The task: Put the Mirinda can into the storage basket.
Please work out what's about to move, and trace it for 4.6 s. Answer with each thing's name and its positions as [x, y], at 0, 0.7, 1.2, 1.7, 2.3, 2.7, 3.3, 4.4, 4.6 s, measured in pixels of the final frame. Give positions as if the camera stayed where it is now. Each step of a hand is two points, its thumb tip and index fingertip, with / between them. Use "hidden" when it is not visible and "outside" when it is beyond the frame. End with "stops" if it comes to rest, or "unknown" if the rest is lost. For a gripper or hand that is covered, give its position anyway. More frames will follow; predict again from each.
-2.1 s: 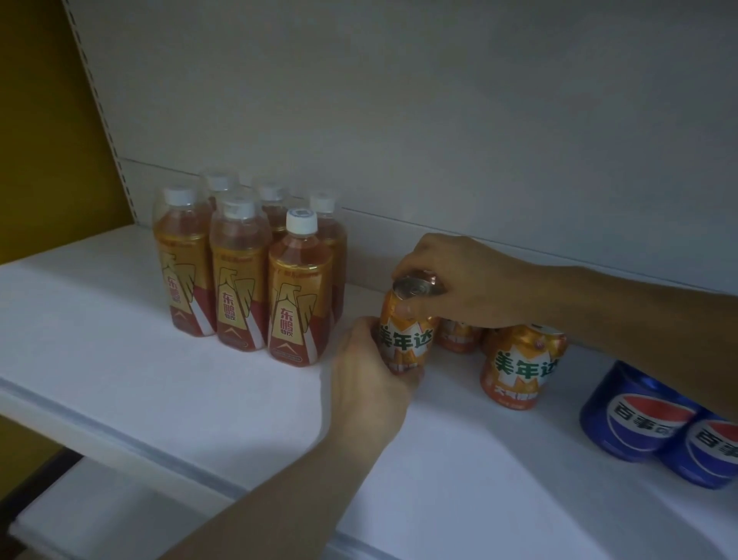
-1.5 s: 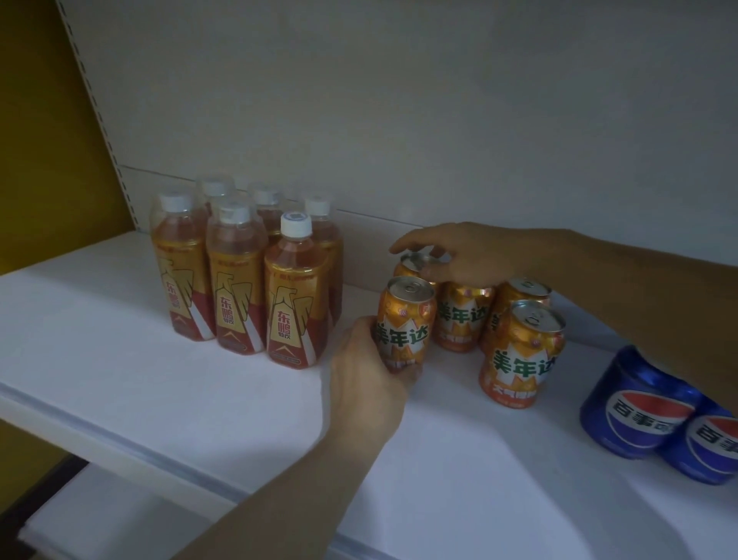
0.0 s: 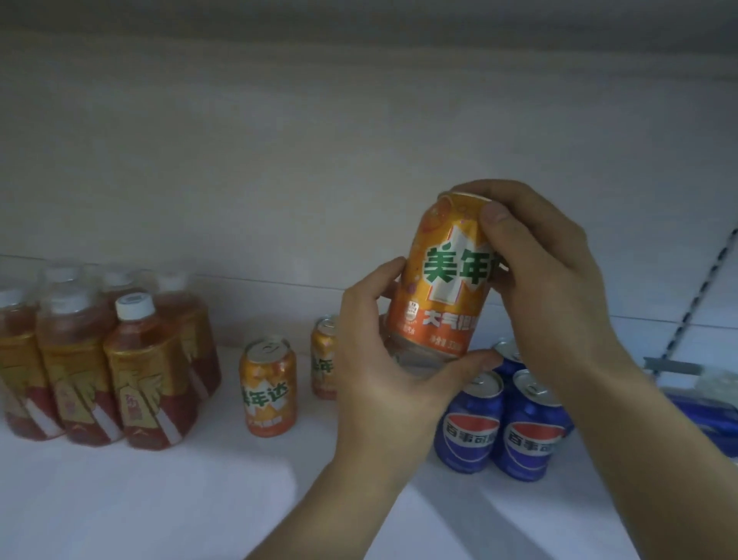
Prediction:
orange Mirinda can: [445, 277] [464, 285] [466, 291] [467, 289] [473, 294] [472, 302] [486, 297] [475, 301] [475, 299]
left hand: [493, 355]/[405, 263] [502, 329]/[446, 279] [514, 373]/[443, 284] [482, 328]/[442, 284] [439, 311]/[468, 303] [500, 323]/[476, 308] [455, 338]/[460, 368] [524, 363]/[458, 299] [480, 336]/[478, 313]
right hand: [482, 209]/[453, 202] [497, 224]/[471, 213] [492, 226]/[464, 221] [493, 232]/[471, 219] [497, 226]/[469, 219] [494, 230]/[469, 221] [514, 220]/[467, 218] [502, 220]/[468, 214] [497, 225]/[463, 219]

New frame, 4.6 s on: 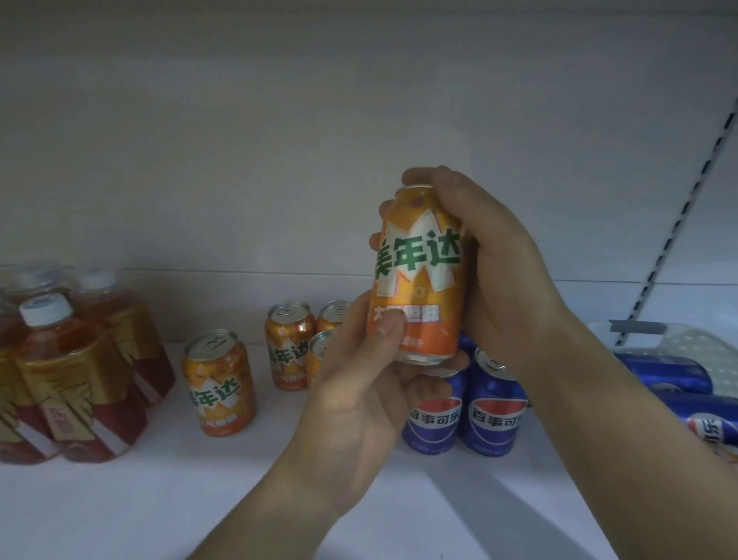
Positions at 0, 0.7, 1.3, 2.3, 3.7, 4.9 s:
orange Mirinda can: [420, 274] [418, 271] [424, 274] [415, 266] [403, 266] [392, 250]
left hand: [413, 316]/[425, 289] [430, 309]/[414, 286] [423, 316]/[408, 284] [442, 333]/[386, 266] [420, 320]/[384, 271] [383, 308]/[347, 249]
right hand: [435, 188]/[404, 185] [435, 188]/[404, 193] [445, 189]/[404, 188] [448, 185]/[412, 180] [434, 190]/[400, 185] [362, 303]/[379, 192]

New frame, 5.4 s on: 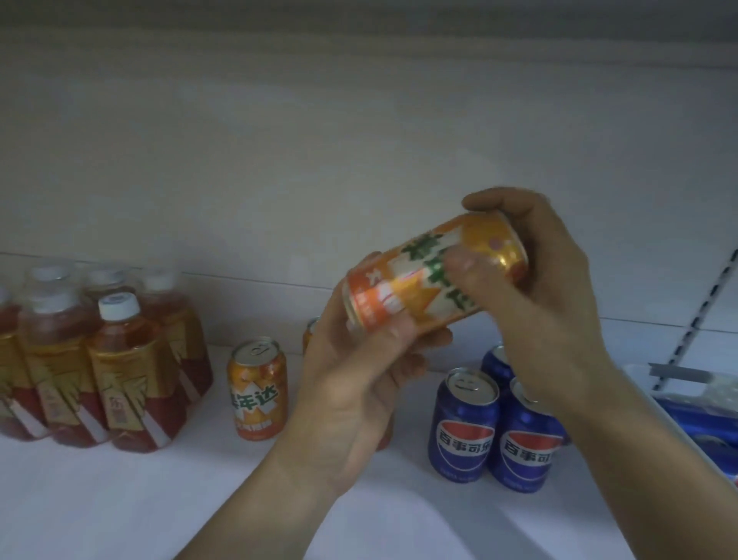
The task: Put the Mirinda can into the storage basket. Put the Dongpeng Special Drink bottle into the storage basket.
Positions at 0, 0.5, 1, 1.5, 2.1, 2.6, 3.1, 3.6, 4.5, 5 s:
orange Mirinda can: [436, 271] [426, 288] [430, 305] [323, 294] [286, 290] [288, 325] [295, 329] [293, 327] hidden hidden
Dongpeng Special Drink bottle: [134, 376] [134, 376] [134, 376] [134, 376] [134, 376] [134, 376] [134, 376] [134, 376] [127, 347] [307, 250]
left hand: [425, 321]/[400, 268] [493, 366]/[411, 241] [458, 376]/[402, 294] [344, 356]/[276, 299] [299, 409]/[239, 339] [290, 413]/[238, 341] [290, 419]/[255, 347] [290, 420]/[258, 348] [111, 398]/[74, 364] [339, 348]/[271, 267]
right hand: [446, 263]/[464, 217] [448, 283]/[460, 323] [475, 213]/[447, 233] [272, 215]/[269, 211] [251, 262]/[252, 247] [252, 318]/[254, 301] [260, 333]/[255, 317] [263, 328]/[253, 315] [76, 278]/[99, 276] [309, 121]/[284, 143]

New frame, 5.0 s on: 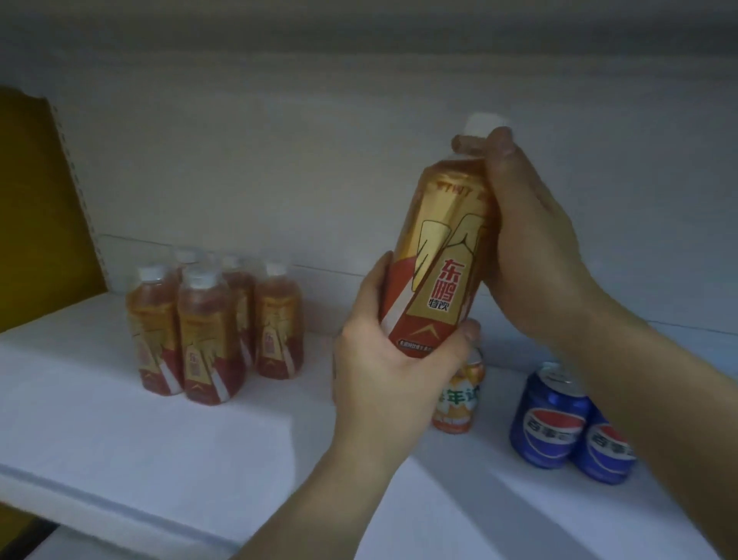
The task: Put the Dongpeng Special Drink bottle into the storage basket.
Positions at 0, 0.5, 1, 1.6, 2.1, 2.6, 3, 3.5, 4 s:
Dongpeng Special Drink bottle: [443, 245] [582, 287] [555, 300] [555, 303] [562, 310] [568, 313] [550, 319] [568, 306] [576, 305]
left hand: [479, 328]/[416, 258] [536, 290]/[571, 281] [504, 312]/[542, 314] [498, 317]/[563, 318] [536, 320]/[583, 327] [532, 310]/[579, 318] [519, 301]/[541, 311] [620, 404]/[570, 315] [605, 333]/[574, 305]
right hand: [483, 139]/[447, 155] [635, 207]/[577, 210] [602, 225]/[547, 230] [576, 240]/[552, 226] [598, 224]/[555, 232] [596, 223]/[562, 238] [578, 232]/[539, 242] [614, 228]/[567, 233] [611, 220]/[579, 224]

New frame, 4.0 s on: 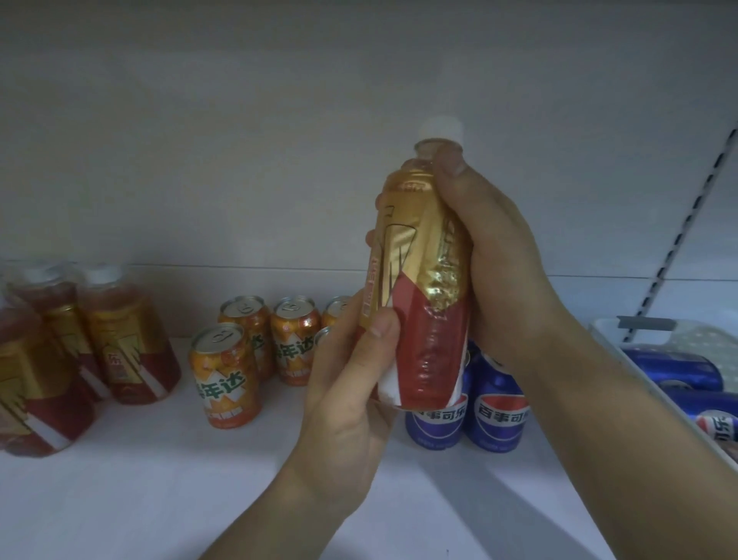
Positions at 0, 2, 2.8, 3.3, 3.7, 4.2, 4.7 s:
Dongpeng Special Drink bottle: [423, 275] [373, 230] [408, 248] [430, 259] [412, 273] [416, 277] [408, 245]
left hand: [412, 313]/[415, 277] [386, 305]/[349, 248] unknown
right hand: [431, 169]/[403, 178] [335, 271]/[356, 202] unknown

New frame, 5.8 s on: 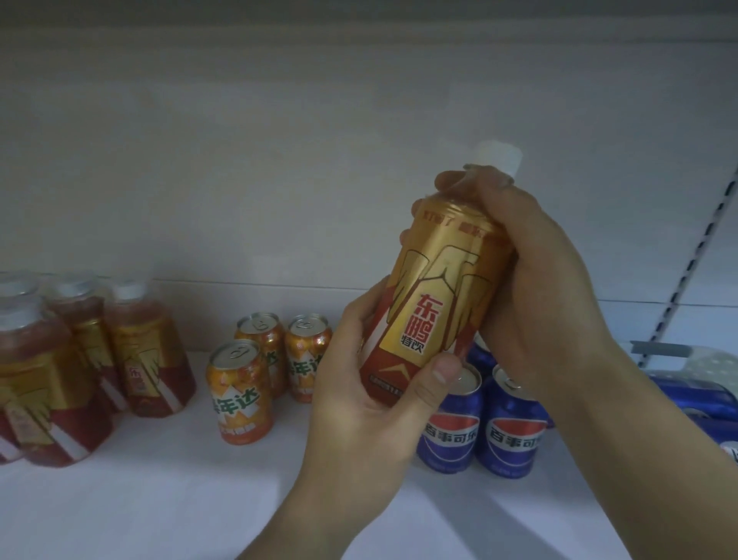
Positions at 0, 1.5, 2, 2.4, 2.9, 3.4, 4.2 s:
Dongpeng Special Drink bottle: [438, 283] [447, 298] [540, 346] [709, 377] outside outside outside
left hand: [474, 363]/[415, 290] [469, 393]/[403, 293] [564, 441]/[494, 300] [724, 528]/[642, 337] outside outside outside
right hand: [479, 187]/[438, 190] [478, 187]/[447, 197] [565, 219]/[535, 241] [646, 235]/[626, 247] [704, 287]/[723, 237] [702, 373]/[694, 328] [708, 365]/[681, 350]

